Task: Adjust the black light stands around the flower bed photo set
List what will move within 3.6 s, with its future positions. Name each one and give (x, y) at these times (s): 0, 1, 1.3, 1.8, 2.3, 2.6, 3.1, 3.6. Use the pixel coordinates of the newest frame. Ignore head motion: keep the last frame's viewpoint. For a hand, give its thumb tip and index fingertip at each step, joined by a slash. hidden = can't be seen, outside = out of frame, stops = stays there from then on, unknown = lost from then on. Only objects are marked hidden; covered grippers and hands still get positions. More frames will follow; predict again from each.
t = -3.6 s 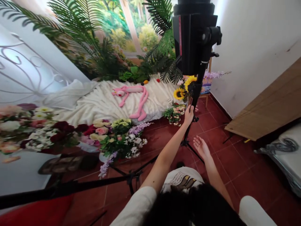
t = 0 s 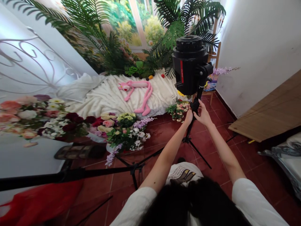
right hand: (194, 113)/(197, 100) (199, 124)/(197, 118) (201, 121)/(197, 118) (207, 118)/(200, 117) (200, 124)/(197, 120) (201, 121)/(197, 118) (203, 119)/(198, 117) (191, 137)/(189, 135)

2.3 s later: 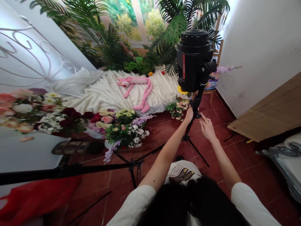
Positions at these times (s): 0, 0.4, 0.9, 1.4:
left hand: (192, 104)/(199, 108) (193, 107)/(198, 109) (192, 107)/(199, 108) (184, 124)/(187, 126)
right hand: (200, 122)/(197, 119) (202, 120)/(197, 116) (203, 117)/(198, 115) (190, 136)/(188, 134)

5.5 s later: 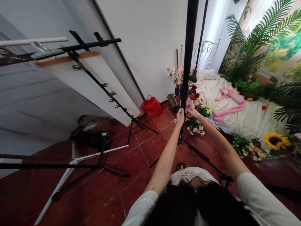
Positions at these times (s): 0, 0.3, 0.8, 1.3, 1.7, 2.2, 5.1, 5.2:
black light stand with dome reflector lamp: (184, 94) (184, 94) (184, 94) (184, 95) (183, 104) (184, 106) stops
left hand: (182, 108)/(185, 113) (182, 109)/(185, 113) (182, 108)/(186, 110) (175, 107)/(186, 107) (173, 107)/(183, 107) unknown
right hand: (185, 110)/(187, 110) (189, 107)/(188, 104) (176, 99)/(184, 84) (178, 100)/(185, 89) (178, 110)/(183, 101) (180, 114)/(183, 107) (194, 135)/(192, 137) (200, 144)/(198, 145)

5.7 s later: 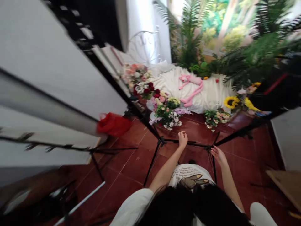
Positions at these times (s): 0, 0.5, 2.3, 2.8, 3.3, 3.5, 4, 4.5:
black light stand with red-striped studio strobe: (256, 124) (256, 124) (260, 122) (257, 121) (263, 119) (266, 116) (280, 110) (273, 111)
left hand: (185, 134)/(185, 132) (235, 129)/(235, 127) (259, 130)/(253, 129) (249, 130)/(249, 128) unknown
right hand: (215, 148)/(214, 146) (232, 155)/(231, 154) (255, 139)/(254, 137) (244, 123)/(246, 125) (246, 119)/(246, 121) (251, 116)/(251, 119) (264, 106)/(263, 111) (266, 126)/(267, 124)

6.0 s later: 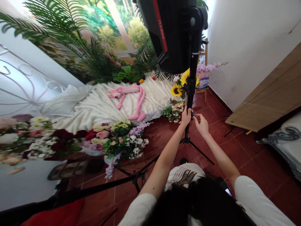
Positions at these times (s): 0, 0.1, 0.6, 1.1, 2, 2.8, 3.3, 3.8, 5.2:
black light stand with red-striped studio strobe: (191, 93) (191, 93) (191, 92) (191, 92) (188, 94) (177, 126) stops
black light stand with dome reflector lamp: (68, 196) (68, 196) (68, 196) (68, 196) (68, 196) (68, 196) (3, 219) (11, 208) (10, 211)
left hand: (190, 108)/(191, 111) (190, 108)/(191, 110) (190, 108)/(191, 111) (190, 108)/(191, 111) (189, 117)/(188, 111) unknown
right hand: (194, 117)/(194, 116) (194, 117)/(194, 116) (195, 116)/(195, 116) (195, 113)/(198, 115) (194, 111)/(196, 113) (140, 140)/(139, 141) (71, 179)/(80, 180) (47, 190)/(56, 188) (44, 195)/(29, 199)

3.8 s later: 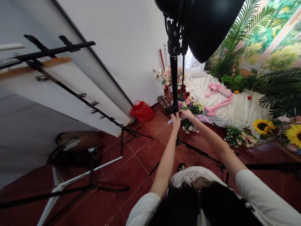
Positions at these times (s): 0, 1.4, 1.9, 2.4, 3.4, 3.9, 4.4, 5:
black light stand with dome reflector lamp: (175, 105) (175, 106) (175, 106) (174, 105) (175, 98) stops

